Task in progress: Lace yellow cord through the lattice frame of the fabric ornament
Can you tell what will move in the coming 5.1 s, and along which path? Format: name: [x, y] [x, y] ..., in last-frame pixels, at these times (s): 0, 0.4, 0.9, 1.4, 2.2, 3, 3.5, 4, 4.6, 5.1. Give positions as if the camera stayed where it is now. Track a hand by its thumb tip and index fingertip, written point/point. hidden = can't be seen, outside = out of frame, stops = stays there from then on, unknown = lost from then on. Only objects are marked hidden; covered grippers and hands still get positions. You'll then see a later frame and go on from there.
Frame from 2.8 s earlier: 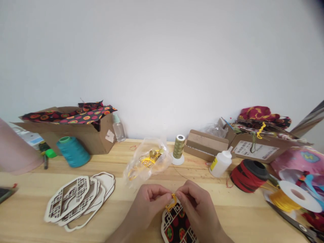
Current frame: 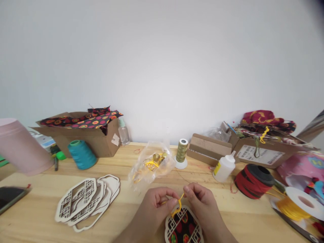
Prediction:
yellow cord: [180, 202] [179, 201] [177, 202] [178, 202] [177, 207] [178, 209] [177, 209] [179, 205] [178, 201] [177, 199]
left hand: [179, 199]/[180, 202] [178, 198]/[177, 198] [176, 197]/[178, 198] [177, 198]/[180, 200] [181, 201]/[178, 202] [181, 200]/[180, 202] [182, 202]/[181, 204] [180, 203]/[179, 204] [178, 197]/[176, 200] [173, 191]/[173, 195]
right hand: [184, 187]/[186, 199] [183, 187]/[184, 199] [179, 193]/[181, 203] [180, 194]/[182, 203] [181, 198]/[182, 208] [183, 197]/[182, 205] [183, 198]/[182, 207] [183, 196]/[184, 205] [184, 189]/[188, 202] [190, 189]/[186, 185]

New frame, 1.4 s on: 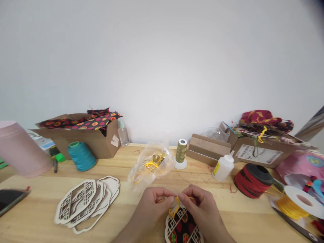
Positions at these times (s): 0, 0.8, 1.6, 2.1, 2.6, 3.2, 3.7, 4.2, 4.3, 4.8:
yellow cord: [178, 202] [177, 207] [177, 209] [176, 210] [178, 205] [178, 201] [176, 199] [176, 197] [176, 197] [174, 203]
left hand: [177, 198]/[180, 200] [180, 201]/[178, 202] [181, 200]/[179, 203] [182, 202]/[180, 204] [180, 203]/[179, 204] [177, 197]/[176, 201] [173, 192]/[172, 195] [173, 191]/[174, 194] [173, 190]/[173, 193] [176, 200]/[179, 204]
right hand: [180, 194]/[182, 203] [180, 199]/[181, 208] [183, 197]/[181, 205] [182, 198]/[181, 207] [183, 196]/[183, 206] [184, 189]/[188, 202] [189, 189]/[185, 185] [191, 186]/[185, 183] [190, 187]/[185, 184] [170, 211]/[167, 188]

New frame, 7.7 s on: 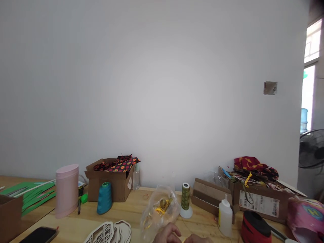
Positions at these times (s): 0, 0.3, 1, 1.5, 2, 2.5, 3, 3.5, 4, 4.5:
yellow cord: hidden outside [182, 236] [181, 237] [183, 239] [184, 239] [184, 241] [186, 239] outside outside

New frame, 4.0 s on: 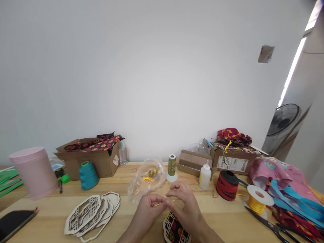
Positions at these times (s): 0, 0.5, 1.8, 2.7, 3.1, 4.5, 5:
yellow cord: [168, 209] [168, 204] [168, 201] [168, 202] [168, 205] hidden hidden
fabric ornament with lattice frame: [176, 230] [174, 223] [173, 214] [173, 217] [174, 224] hidden hidden
right hand: [169, 200]/[166, 195] [169, 196]/[169, 203] [171, 194]/[170, 204] stops

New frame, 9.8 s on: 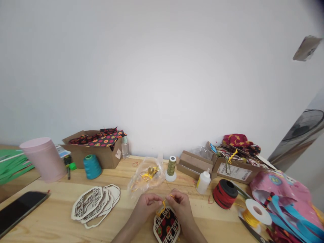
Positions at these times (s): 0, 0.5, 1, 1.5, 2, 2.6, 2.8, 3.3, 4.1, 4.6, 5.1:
yellow cord: [164, 203] [165, 202] [165, 204] [165, 202] [164, 202] [164, 201] [164, 202] [163, 200] [164, 200] [178, 200] [168, 199]
fabric ornament with lattice frame: [167, 225] [167, 225] [167, 225] [166, 224] [167, 225] [167, 224] [167, 224] [166, 223] [166, 223] [177, 222] [173, 227]
left hand: [164, 201]/[164, 203] [163, 200]/[164, 200] [166, 206]/[163, 206] [164, 201]/[166, 201] [164, 200]/[166, 203] [163, 198]/[165, 203] [163, 199]/[165, 205] [163, 197]/[163, 210] [164, 199]/[165, 199] [179, 198]/[178, 202] [168, 198]/[166, 199]
right hand: [167, 196]/[168, 203] [167, 196]/[168, 202] [166, 198]/[168, 204] [168, 194]/[168, 201] [165, 197]/[165, 204] [165, 198]/[165, 202] [167, 197]/[166, 203] [166, 197]/[165, 203] [167, 195]/[168, 199] [177, 188]/[174, 192] [171, 188]/[167, 190]

